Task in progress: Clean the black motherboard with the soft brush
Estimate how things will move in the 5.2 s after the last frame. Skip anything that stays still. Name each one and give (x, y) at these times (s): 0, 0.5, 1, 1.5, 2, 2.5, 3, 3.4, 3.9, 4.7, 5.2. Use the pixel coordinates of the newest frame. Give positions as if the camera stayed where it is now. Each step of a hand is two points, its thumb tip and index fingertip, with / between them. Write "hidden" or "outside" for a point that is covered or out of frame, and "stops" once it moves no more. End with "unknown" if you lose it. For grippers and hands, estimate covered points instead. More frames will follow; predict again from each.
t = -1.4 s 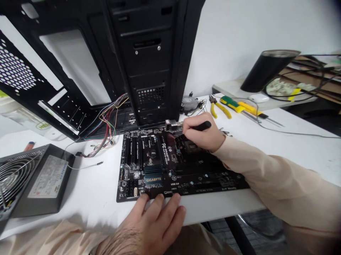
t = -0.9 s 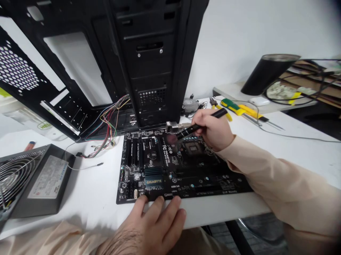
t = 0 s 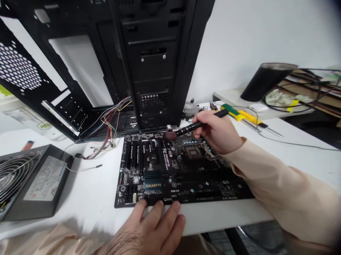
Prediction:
black soft-bristled brush: (196, 125) (190, 136) (190, 140) (193, 141) (195, 142) (193, 134) (195, 145) (193, 134) (196, 145) (200, 137) (210, 134)
right hand: (193, 116)/(194, 122) (186, 135)/(187, 141) (186, 139)/(189, 147) (189, 139)/(193, 148) (193, 140)/(196, 149) (190, 132)/(190, 139) (188, 143)/(195, 152) (190, 132)/(190, 139) (191, 142)/(196, 151) (193, 133)/(194, 142) (204, 128)/(205, 137)

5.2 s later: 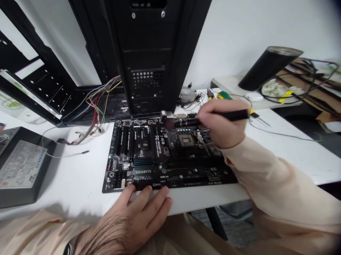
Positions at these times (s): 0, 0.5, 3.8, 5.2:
black soft-bristled brush: (205, 120) (205, 205) (191, 210) (191, 208)
left hand: (156, 213)/(167, 201) (160, 220)/(181, 214) (161, 220)/(164, 204) (158, 219)/(164, 203)
right hand: (200, 113)/(199, 123) (233, 242)/(225, 229) (186, 207)/(188, 217) (187, 206)/(188, 214)

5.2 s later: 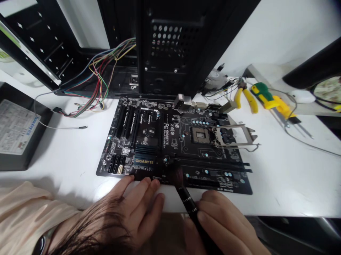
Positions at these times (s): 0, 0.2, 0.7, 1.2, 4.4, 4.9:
black soft-bristled brush: (194, 215) (185, 211) (188, 222) (198, 211) (192, 211) (190, 210)
right hand: (190, 211)/(190, 221) (182, 203)/(181, 212) (188, 218)/(189, 231) (192, 208)/(192, 216) (188, 208)/(187, 219) unknown

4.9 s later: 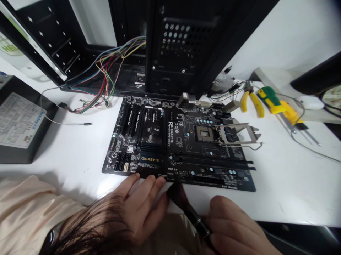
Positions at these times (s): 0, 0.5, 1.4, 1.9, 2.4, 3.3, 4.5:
black soft-bristled brush: (194, 211) (193, 210) (197, 222) (190, 211) (189, 210) (187, 208) (192, 209)

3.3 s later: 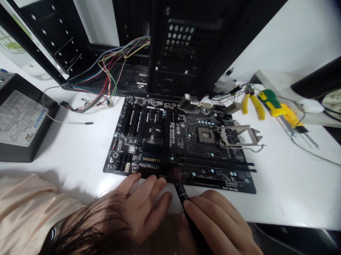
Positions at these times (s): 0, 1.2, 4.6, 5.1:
black soft-bristled brush: (188, 209) (193, 210) (191, 215) (188, 227)
right hand: (189, 205)/(181, 207) (193, 210)/(189, 212) (194, 212)/(191, 222) unknown

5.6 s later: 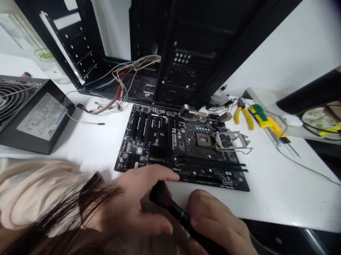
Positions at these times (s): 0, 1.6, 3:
black soft-bristled brush: (186, 222) (192, 198) (215, 210)
left hand: (172, 217)/(175, 178) (170, 197)/(175, 193) (166, 206)/(167, 210)
right hand: (200, 233)/(193, 226) (185, 188)/(188, 198) (208, 203)/(209, 211)

